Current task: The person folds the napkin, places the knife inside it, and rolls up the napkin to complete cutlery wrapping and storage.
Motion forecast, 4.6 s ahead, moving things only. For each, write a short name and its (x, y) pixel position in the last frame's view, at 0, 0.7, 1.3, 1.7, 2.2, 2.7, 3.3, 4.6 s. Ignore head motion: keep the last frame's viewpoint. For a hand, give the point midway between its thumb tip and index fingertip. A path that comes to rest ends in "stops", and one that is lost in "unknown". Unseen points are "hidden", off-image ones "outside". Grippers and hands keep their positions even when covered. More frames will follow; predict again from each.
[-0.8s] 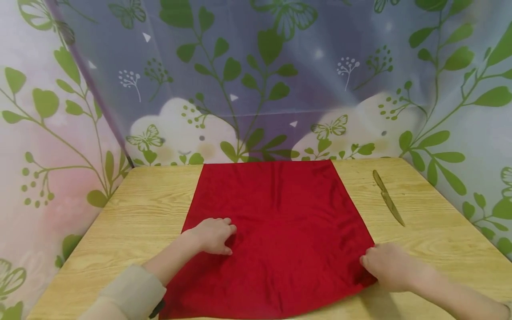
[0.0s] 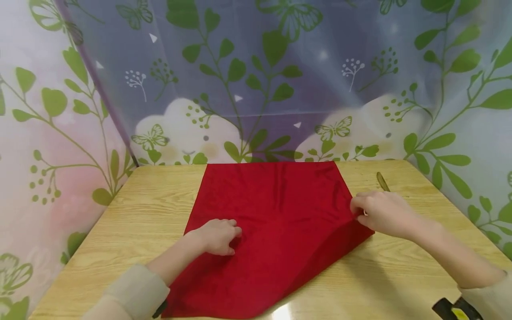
red cloth napkin: (274, 229) (269, 234) (266, 236) (261, 232) (255, 224) (239, 214) (233, 204) (234, 199)
left hand: (237, 242) (276, 221) (290, 209) (273, 195) (245, 174) (219, 158) (211, 144) (201, 156)
right hand: (353, 215) (311, 205) (296, 204) (303, 200) (299, 224) (284, 218) (271, 217) (258, 228)

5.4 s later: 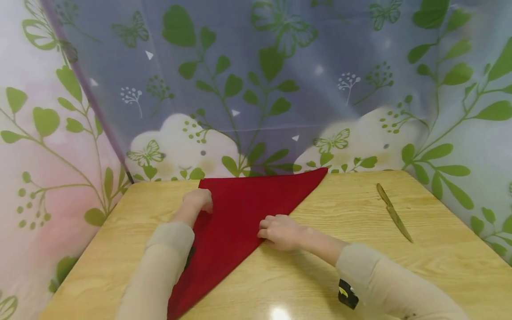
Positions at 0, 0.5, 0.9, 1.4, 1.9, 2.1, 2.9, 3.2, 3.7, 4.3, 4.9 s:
red cloth napkin: (232, 222) (229, 223) (228, 224) (230, 220) (232, 211) (232, 211) (239, 212) (246, 212) (254, 213) (262, 215) (265, 216)
left hand: (211, 204) (199, 213) (195, 211) (202, 208) (250, 237) (250, 240) (229, 250) (227, 251) (229, 250) (227, 248) (199, 247)
right hand: (263, 237) (265, 235) (264, 234) (266, 230) (269, 224) (269, 223) (291, 217) (297, 221) (307, 227) (315, 233) (332, 234)

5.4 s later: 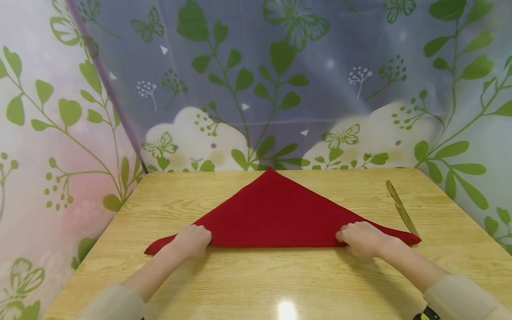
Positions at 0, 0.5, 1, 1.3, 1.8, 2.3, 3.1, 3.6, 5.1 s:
left hand: (205, 243) (179, 247) (171, 246) (169, 246) (169, 247) (166, 246) (163, 246) (170, 249) (179, 247)
right hand: (344, 240) (360, 241) (380, 238) (384, 238) (390, 238) (393, 240) (391, 242) (375, 232) unknown

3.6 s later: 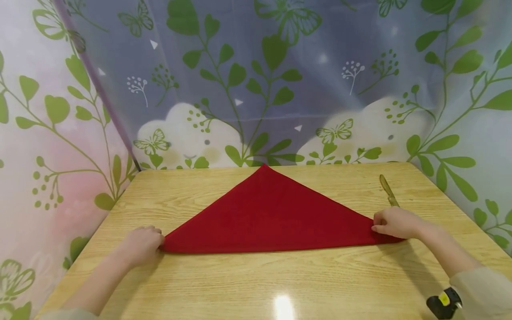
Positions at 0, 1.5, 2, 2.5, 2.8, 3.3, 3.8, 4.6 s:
gold table knife: (394, 201) hidden hidden (378, 191) (360, 188) (326, 198) (295, 224) (286, 240)

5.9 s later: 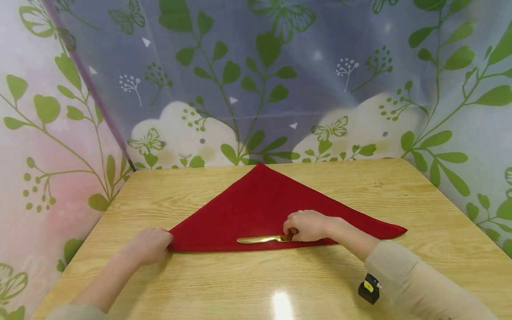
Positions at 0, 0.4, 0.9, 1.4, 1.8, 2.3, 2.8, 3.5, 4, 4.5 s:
red cloth napkin: (266, 214) (266, 214) (267, 214) (266, 213) (266, 214) (268, 213) (269, 212) (273, 222) (273, 216) (279, 214)
left hand: (169, 244) (168, 245) (153, 238) (150, 239) (153, 225) (191, 206) (228, 207) (248, 206) (238, 218) (232, 229)
right hand: (288, 235) (289, 235) (294, 233) (295, 231) (295, 228) (296, 225) (289, 219) (256, 206) (270, 199) (292, 198)

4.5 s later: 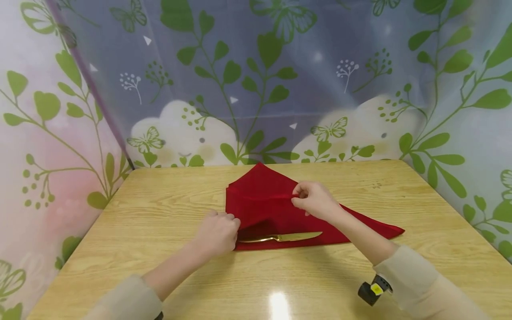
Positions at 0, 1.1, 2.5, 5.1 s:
left hand: (232, 228) (243, 238) (247, 243) (247, 244)
right hand: (292, 198) (318, 228) (326, 234) (393, 220)

